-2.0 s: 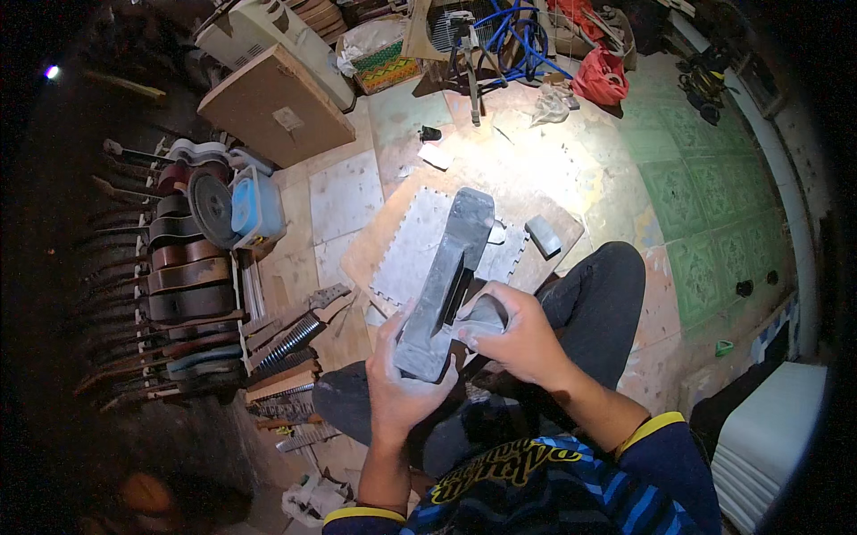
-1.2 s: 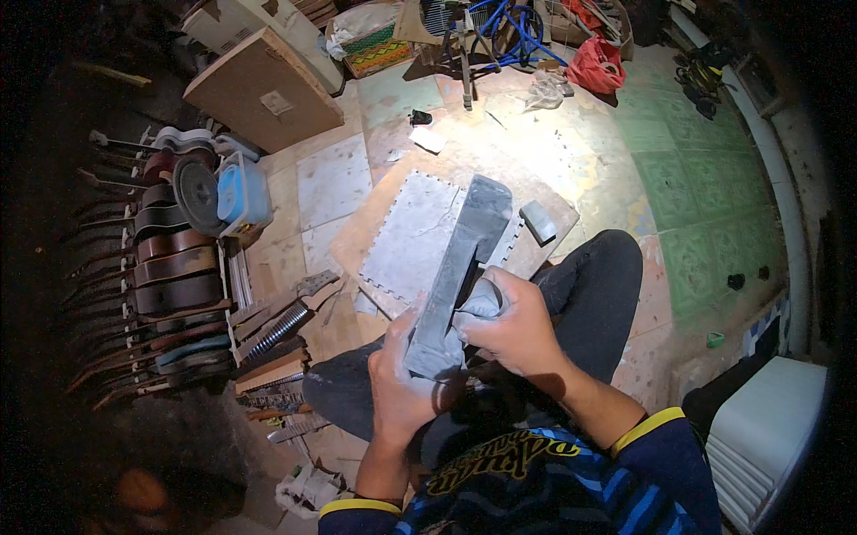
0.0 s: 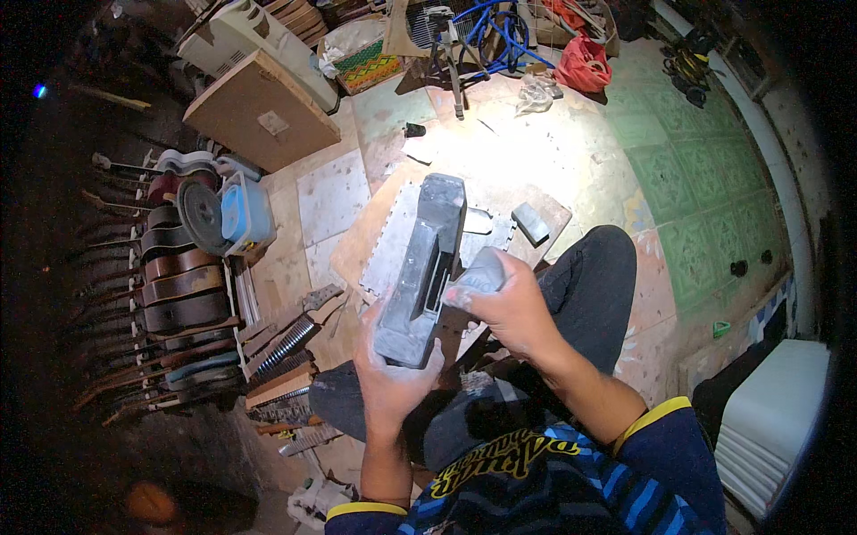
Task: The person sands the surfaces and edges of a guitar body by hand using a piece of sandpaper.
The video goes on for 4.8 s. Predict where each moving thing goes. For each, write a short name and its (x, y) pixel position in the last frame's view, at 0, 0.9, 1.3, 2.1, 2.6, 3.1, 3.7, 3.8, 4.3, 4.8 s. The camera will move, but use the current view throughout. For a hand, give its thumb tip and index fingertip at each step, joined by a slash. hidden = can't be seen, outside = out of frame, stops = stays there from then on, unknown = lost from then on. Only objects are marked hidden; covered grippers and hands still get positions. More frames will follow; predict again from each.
grey-black electric guitar body: (424, 270) (377, 229) (380, 219) (387, 203) (383, 215) (398, 214) (438, 250) (438, 249) stops
folded grey piece of sandpaper: (479, 276) (508, 270) (500, 276) (500, 275) (499, 280) (506, 274) (528, 230) (519, 217) (471, 192) (446, 213)
left hand: (435, 341)/(391, 293) (347, 243)/(292, 234) (331, 226)/(280, 209) (353, 223)/(336, 218) (353, 240)/(304, 230) (379, 220)/(335, 214) (462, 228)/(446, 205) (454, 229)/(438, 206) (436, 228)/(421, 206) (416, 205)/(419, 204)
right hand: (447, 291)/(461, 276) (501, 274)/(497, 267) (495, 279)/(494, 281) (499, 279)/(493, 275) (489, 275)/(491, 270) (503, 271)/(498, 267) (527, 242)/(523, 226) (519, 224)/(512, 206) (476, 233)/(459, 191) (451, 260)/(440, 211)

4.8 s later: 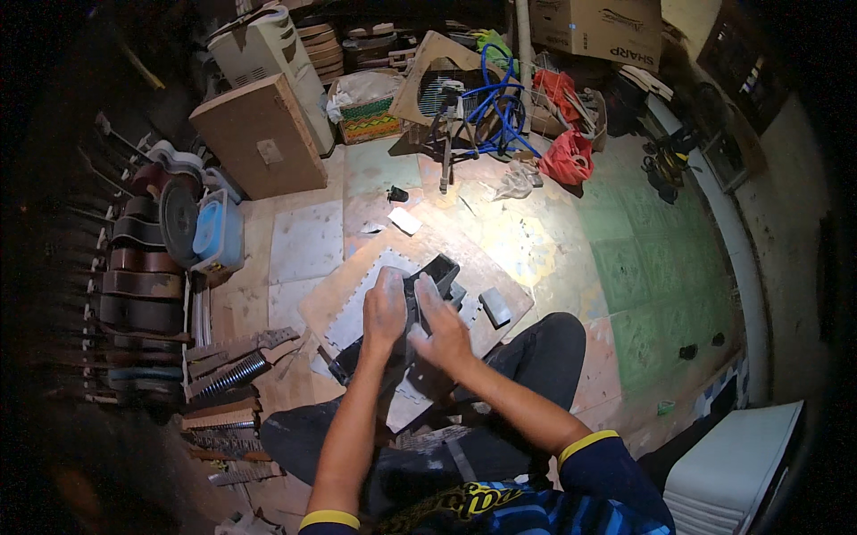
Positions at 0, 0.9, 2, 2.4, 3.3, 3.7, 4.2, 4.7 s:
grey-black electric guitar body: (406, 318) (411, 319) (416, 327) (417, 331) (421, 363) (428, 368) (425, 355) (433, 348)
folded grey piece of sandpaper: (424, 288) (452, 269) (452, 276) (441, 289) (471, 328) (496, 329) (474, 334) (470, 314)
left hand: (400, 275)/(402, 274) (401, 278)/(404, 278) (409, 288)/(410, 290) (408, 287)/(409, 286) (472, 364)/(456, 350) (480, 381)/(468, 362) (470, 369)/(453, 349) (463, 350)/(449, 321)
right hand: (421, 330)/(420, 285) (447, 305)/(450, 264) (456, 320)/(439, 283) (440, 334)/(434, 285) (504, 350)/(468, 331) (529, 345)/(495, 327) (499, 364)/(468, 337) (485, 348)/(462, 318)

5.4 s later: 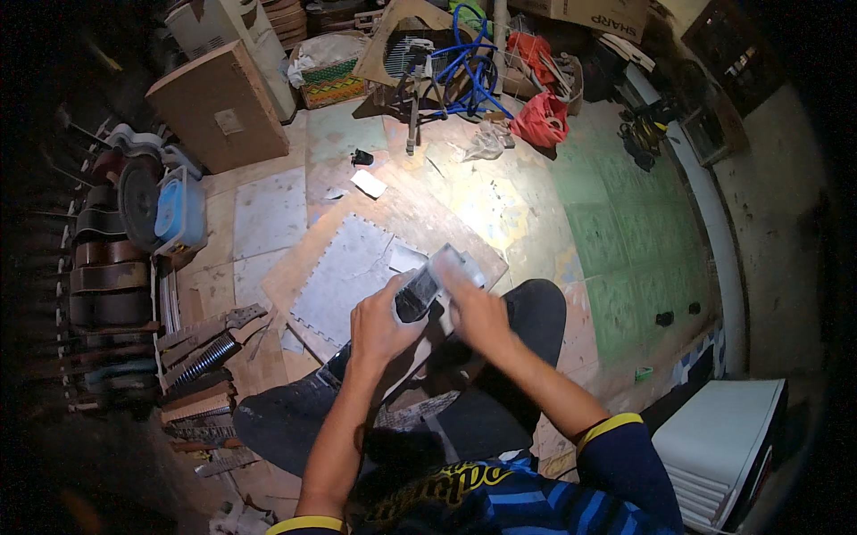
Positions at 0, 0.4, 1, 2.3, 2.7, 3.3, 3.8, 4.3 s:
grey-black electric guitar body: (400, 314) (399, 318) (393, 322) (390, 308) (387, 303) (388, 304) stops
folded grey piece of sandpaper: (447, 265) (450, 264) (453, 277) (448, 254) (431, 275) (414, 284) (415, 287) (407, 276)
left hand: (422, 314)/(411, 276) (420, 313)/(408, 274) (419, 309)/(407, 271) (415, 303)/(400, 267) (410, 299)/(394, 266) (413, 305)/(399, 270) (414, 307)/(400, 275) (413, 306)/(404, 277)
right hand: (460, 306)/(439, 263) (456, 302)/(439, 261) (450, 314)/(434, 270) (451, 294)/(446, 247) (439, 306)/(431, 263) (442, 304)/(415, 269) (439, 320)/(410, 284) (431, 320)/(405, 278)

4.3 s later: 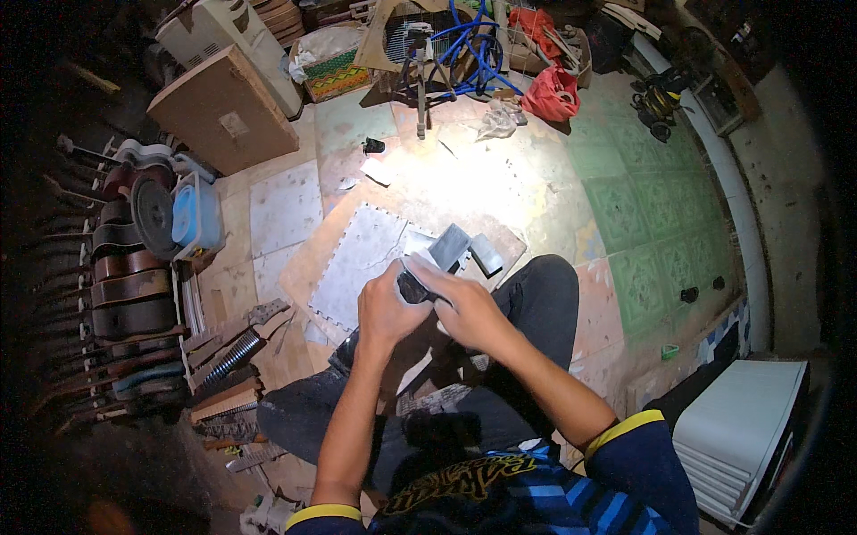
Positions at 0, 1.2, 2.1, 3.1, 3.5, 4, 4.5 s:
folded grey piece of sandpaper: (418, 263) (432, 270) (448, 263) (445, 266) (457, 254) (446, 260) (459, 242)
left hand: (427, 293)/(416, 264) (433, 295)/(418, 263) (432, 297)/(414, 264) (431, 294)/(413, 259) (431, 292)/(414, 257) (433, 296)/(414, 257) outside
right hand: (446, 307)/(416, 266) (458, 293)/(429, 257) (472, 289)/(445, 255) (466, 296)/(443, 256) (472, 285)/(450, 247) (466, 292)/(442, 255) (474, 277)/(452, 239)

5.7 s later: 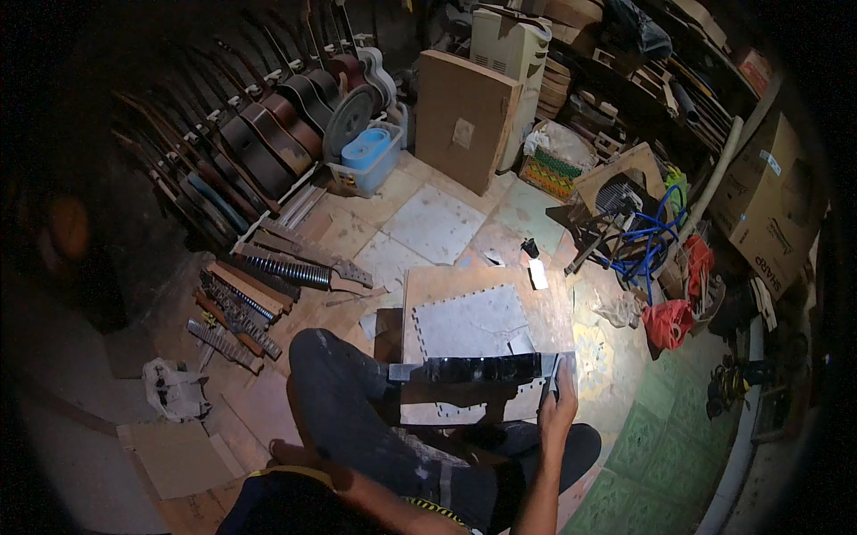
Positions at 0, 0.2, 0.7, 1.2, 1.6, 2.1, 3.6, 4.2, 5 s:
grey-black electric guitar body: (479, 370) (479, 371) (485, 377) (498, 378) stops
folded grey piece of sandpaper: (557, 369) (558, 372) (540, 373) (538, 372) (563, 368) (550, 380) (559, 377) (541, 380) (535, 386)
left hand: outside outside (517, 390)/(518, 358) (522, 389)/(516, 367) (526, 387)/(520, 364) (528, 388)/(520, 364) (527, 392)/(521, 368) (528, 400)/(522, 381) (522, 389)/(516, 368)
right hand: (556, 395)/(564, 358) (554, 397)/(563, 360) (537, 406)/(541, 368) (531, 406)/(538, 368) (554, 399)/(558, 365) (538, 408)/(552, 367) (544, 405)/(554, 369) (539, 414)/(539, 374) (533, 414)/(537, 377)

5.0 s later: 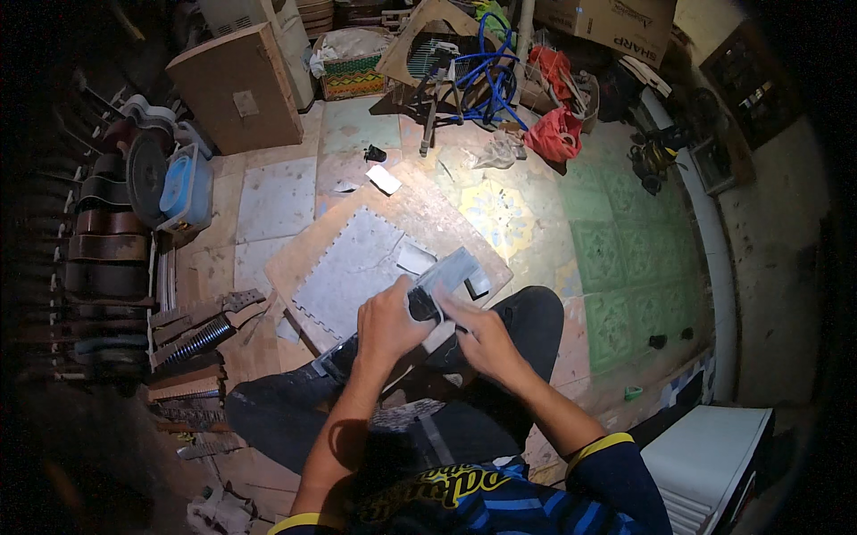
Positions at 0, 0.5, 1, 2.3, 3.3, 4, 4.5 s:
grey-black electric guitar body: (404, 318) (406, 311) (401, 306) (419, 322) stops
folded grey piece of sandpaper: (443, 300) (421, 279) (479, 304) (472, 327) (463, 322) (460, 302) (461, 315)
left hand: (433, 311)/(411, 295) (425, 306)/(408, 290) (426, 305)/(402, 287) (451, 337)/(435, 325) (445, 331)/(432, 318) stops
right hand: (463, 325)/(438, 290) (452, 314)/(421, 276) (492, 333)/(474, 295) (453, 327)/(465, 326) (445, 327)/(457, 327) (443, 305)/(456, 306) (444, 319)/(459, 322)

